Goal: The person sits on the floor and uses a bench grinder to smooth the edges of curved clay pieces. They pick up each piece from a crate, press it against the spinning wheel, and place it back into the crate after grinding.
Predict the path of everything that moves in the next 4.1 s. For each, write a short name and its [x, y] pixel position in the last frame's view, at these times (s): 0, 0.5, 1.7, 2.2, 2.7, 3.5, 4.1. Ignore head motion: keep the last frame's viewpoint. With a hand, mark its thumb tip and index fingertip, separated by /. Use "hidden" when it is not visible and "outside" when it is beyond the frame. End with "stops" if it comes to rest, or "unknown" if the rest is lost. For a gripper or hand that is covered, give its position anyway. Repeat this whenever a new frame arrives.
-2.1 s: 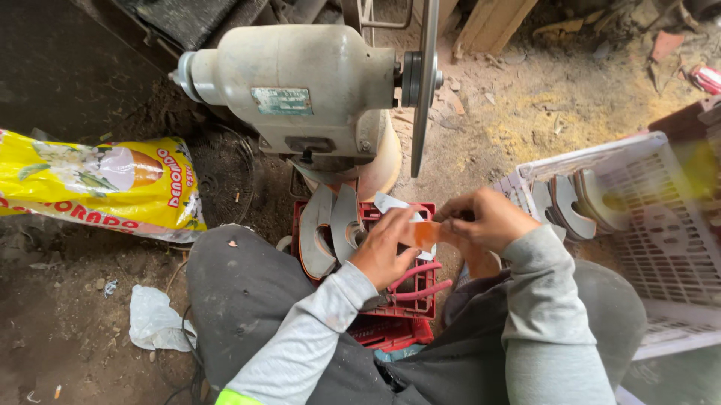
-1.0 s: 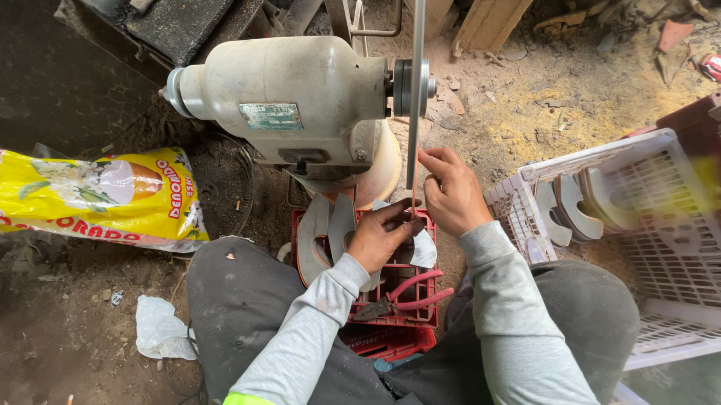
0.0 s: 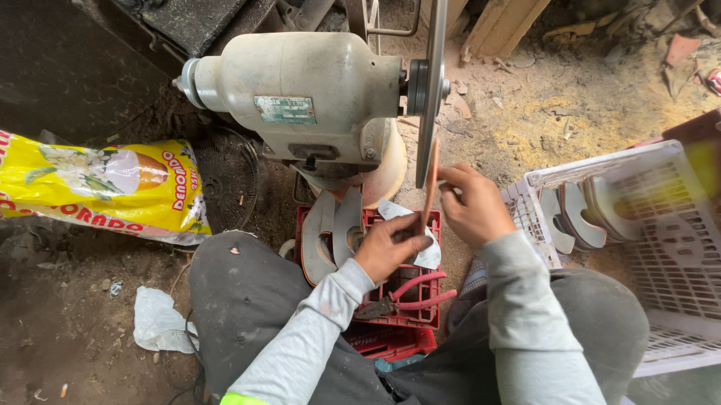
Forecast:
curved orange-faced clay piece: [430, 189] [419, 210] [416, 230] stops
curved gray clay piece: [345, 223] [345, 223] [336, 229] [339, 243] [436, 251] [417, 200] [416, 197]
left hand: [429, 241]/[432, 218] [421, 253]/[424, 238] [343, 205]/[333, 193] [341, 202]/[334, 188] [416, 295]/[442, 286] [420, 224]/[423, 229] [420, 230]/[425, 219]
right hand: [449, 190]/[434, 171] [437, 205]/[418, 181] [351, 278]/[344, 254] [362, 275]/[364, 257] [466, 205]/[452, 201] [438, 178]/[423, 154] [434, 181]/[425, 158]

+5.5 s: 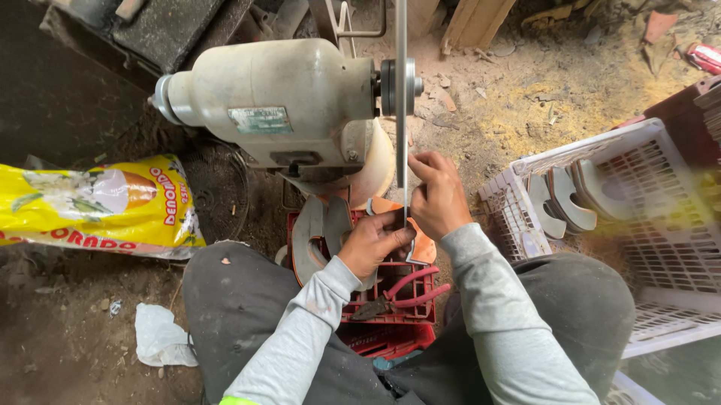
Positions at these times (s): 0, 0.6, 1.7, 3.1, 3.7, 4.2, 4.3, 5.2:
curved gray clay piece: [406, 200] [419, 202] [440, 236] [402, 203] [407, 202] [404, 215] stops
left hand: [410, 233]/[413, 232] [419, 252]/[417, 227] [441, 297]/[424, 271] [405, 225]/[416, 218] [411, 221]/[419, 218] [407, 241]/[418, 226] [416, 260]/[422, 248] [404, 246]/[410, 248]
right hand: [427, 188]/[409, 157] [438, 193]/[426, 178] [443, 238]/[440, 206] [424, 186]/[406, 165] [424, 176]/[413, 159] [427, 198]/[410, 179] [425, 212]/[407, 196] [425, 205]/[408, 185]

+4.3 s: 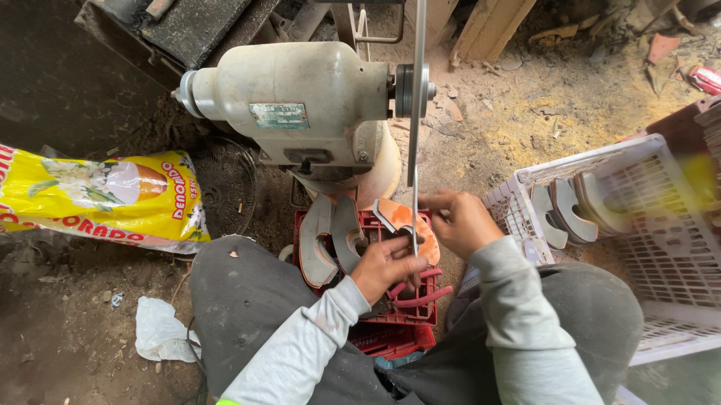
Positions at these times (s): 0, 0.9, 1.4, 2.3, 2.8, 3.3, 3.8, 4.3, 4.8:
curved gray clay piece: [415, 216] [411, 219] [415, 205] [420, 202] [412, 212] [424, 222] [425, 190] [417, 185] [435, 214]
left hand: [425, 261]/[430, 250] [414, 247]/[419, 250] [421, 230]/[428, 221] [431, 243]/[429, 239] [413, 239]/[424, 233] [411, 250]/[390, 198] [431, 234]/[430, 230] [420, 208]/[426, 213] [417, 257]/[407, 226]
right hand: [434, 215]/[417, 199] [435, 207]/[419, 188] [434, 184]/[421, 168] [438, 195]/[428, 179] [433, 199]/[417, 184] [446, 225]/[445, 217] [423, 203]/[439, 198] [437, 175]/[421, 143] [459, 209]/[438, 198]

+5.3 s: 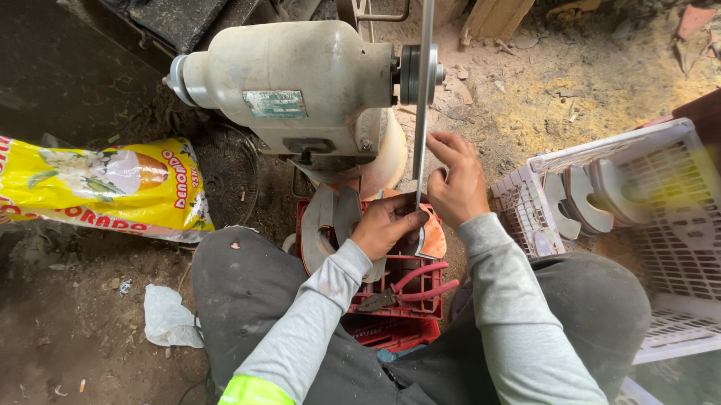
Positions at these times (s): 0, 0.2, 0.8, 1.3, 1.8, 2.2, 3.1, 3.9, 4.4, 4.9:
curved gray clay piece: [420, 180] [417, 187] [424, 175] [429, 203] [430, 218] [400, 207] [436, 234] stops
curved gray clay piece: [346, 215] [346, 215] [346, 215] [346, 215] [346, 215] [346, 215] [342, 219] [431, 191] [416, 178] [431, 202]
left hand: [424, 216]/[430, 206] [423, 235]/[427, 217] [426, 209]/[430, 214] [420, 253]/[424, 242] [360, 198]/[356, 182] [373, 208]/[367, 194] [336, 192]/[329, 183] [425, 243]/[434, 218] [428, 217]/[429, 202] [415, 244]/[412, 214]
right hand: [443, 171]/[428, 136] [449, 192]/[429, 156] [445, 179]/[428, 139] [450, 209]/[430, 182] [442, 212]/[438, 204] [407, 221]/[425, 194] [351, 263]/[353, 244] [418, 233]/[439, 179] [435, 174]/[422, 138] [456, 201]/[433, 184]

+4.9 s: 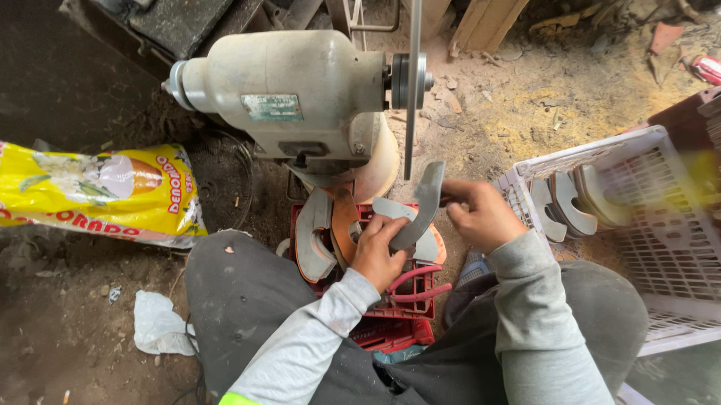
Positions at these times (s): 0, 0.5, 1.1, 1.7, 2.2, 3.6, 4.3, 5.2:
curved gray clay piece: [424, 208] [410, 189] [422, 189] [412, 198] [418, 187] [415, 194] [430, 239] [415, 196]
left hand: [409, 250]/[406, 221] [423, 231]/[422, 207] [421, 245]/[418, 215] [420, 243]/[423, 221] [427, 230]/[427, 213] [423, 238]/[424, 224] [432, 282]/[412, 233] [416, 223]/[426, 220]
right hand: [448, 207]/[426, 191] [432, 178]/[417, 147] [439, 193]/[426, 170] [431, 198]/[416, 162] [433, 187]/[422, 152] [431, 194]/[418, 162] [452, 226]/[451, 214] [441, 195]/[421, 164]

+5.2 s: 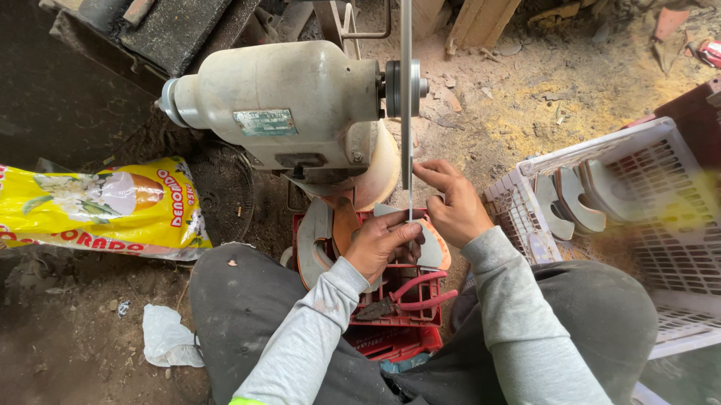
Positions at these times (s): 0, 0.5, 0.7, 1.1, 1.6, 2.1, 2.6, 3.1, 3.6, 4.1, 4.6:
curved gray clay piece: [411, 202] [412, 196] [410, 204] [412, 212] [409, 205] [412, 204] [406, 202] [416, 230] [432, 193] [411, 185] [423, 216]
left hand: [414, 228]/[425, 224] [421, 236]/[423, 222] [414, 226]/[424, 223] [419, 255]/[415, 235] [412, 230]/[424, 218] [414, 256]/[404, 224] [410, 246]/[414, 223] [398, 252]/[398, 215] [442, 254]/[422, 217] [417, 217]/[421, 204] [409, 265]/[400, 231]
right hand: [438, 199]/[418, 168] [434, 191]/[418, 181] [429, 188]/[411, 166] [440, 213]/[420, 209] [428, 188]/[410, 169] [456, 205]/[434, 202] [437, 192]/[414, 185] [438, 230]/[431, 223] [432, 206]/[447, 200] [429, 178]/[415, 150] [441, 239]/[418, 209]

